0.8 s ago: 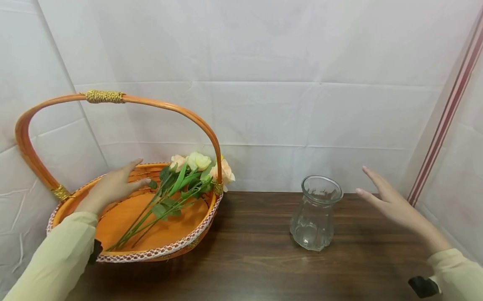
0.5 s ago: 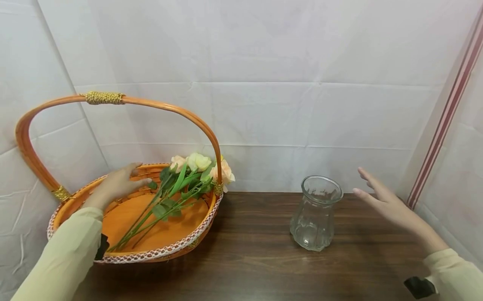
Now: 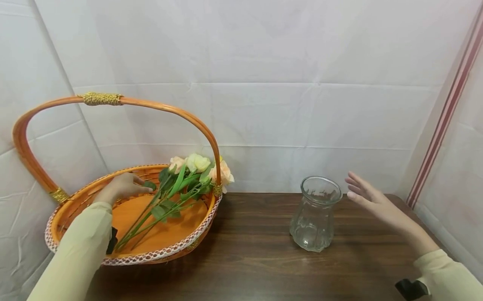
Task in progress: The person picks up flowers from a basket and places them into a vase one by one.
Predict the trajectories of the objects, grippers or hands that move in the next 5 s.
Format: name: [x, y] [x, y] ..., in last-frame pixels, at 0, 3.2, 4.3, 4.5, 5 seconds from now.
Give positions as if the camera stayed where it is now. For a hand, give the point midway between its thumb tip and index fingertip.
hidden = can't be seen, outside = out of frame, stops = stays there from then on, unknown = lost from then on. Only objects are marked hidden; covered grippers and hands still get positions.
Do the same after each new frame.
small peach rose: [167, 180] [158, 165] [161, 166] [165, 165] [191, 165]
left hand: [149, 185] [141, 192] [144, 191] [148, 190] [166, 190]
right hand: [339, 181] [320, 187] [320, 187] unknown

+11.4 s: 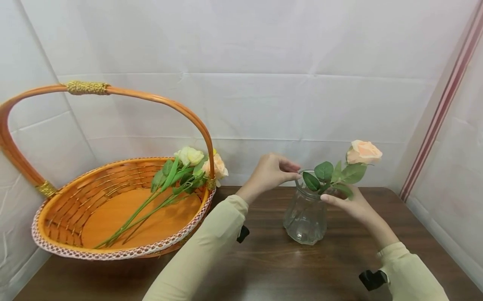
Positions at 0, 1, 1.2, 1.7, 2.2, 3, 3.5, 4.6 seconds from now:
left hand: [293, 172] [256, 158] [248, 158] [228, 159] [209, 156] [189, 162] [179, 171] [164, 197]

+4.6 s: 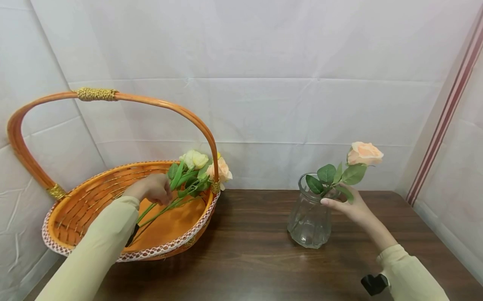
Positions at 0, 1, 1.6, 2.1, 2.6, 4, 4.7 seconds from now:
large peach rose: [185, 194] [185, 194] [180, 185] [167, 173] [157, 174] [182, 176] [203, 163]
left hand: [169, 200] [164, 209] [151, 196] [144, 195] [138, 193] [165, 190] [186, 182]

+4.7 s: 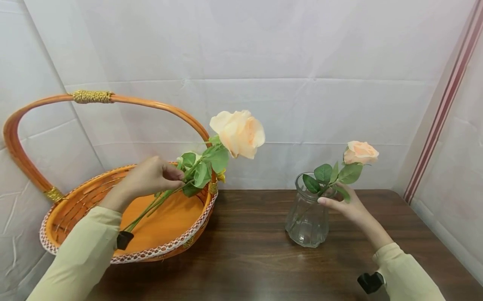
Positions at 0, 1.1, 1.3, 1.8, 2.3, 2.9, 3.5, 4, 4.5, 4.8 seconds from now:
large peach rose: [199, 164] [243, 126] [250, 111] [269, 86] [283, 68] [285, 68] [301, 90] [315, 119] [319, 132] [319, 137]
left hand: [183, 183] [221, 159] [230, 151] [251, 138] [269, 125] [286, 115] [297, 131] [303, 154] [304, 165] [302, 169]

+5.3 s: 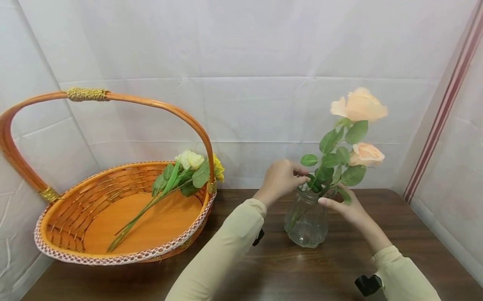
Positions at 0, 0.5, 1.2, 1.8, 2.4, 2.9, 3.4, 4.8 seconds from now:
left hand: [301, 175] [288, 169] [268, 167] [239, 168] [205, 162] [186, 156] [174, 158] [165, 191]

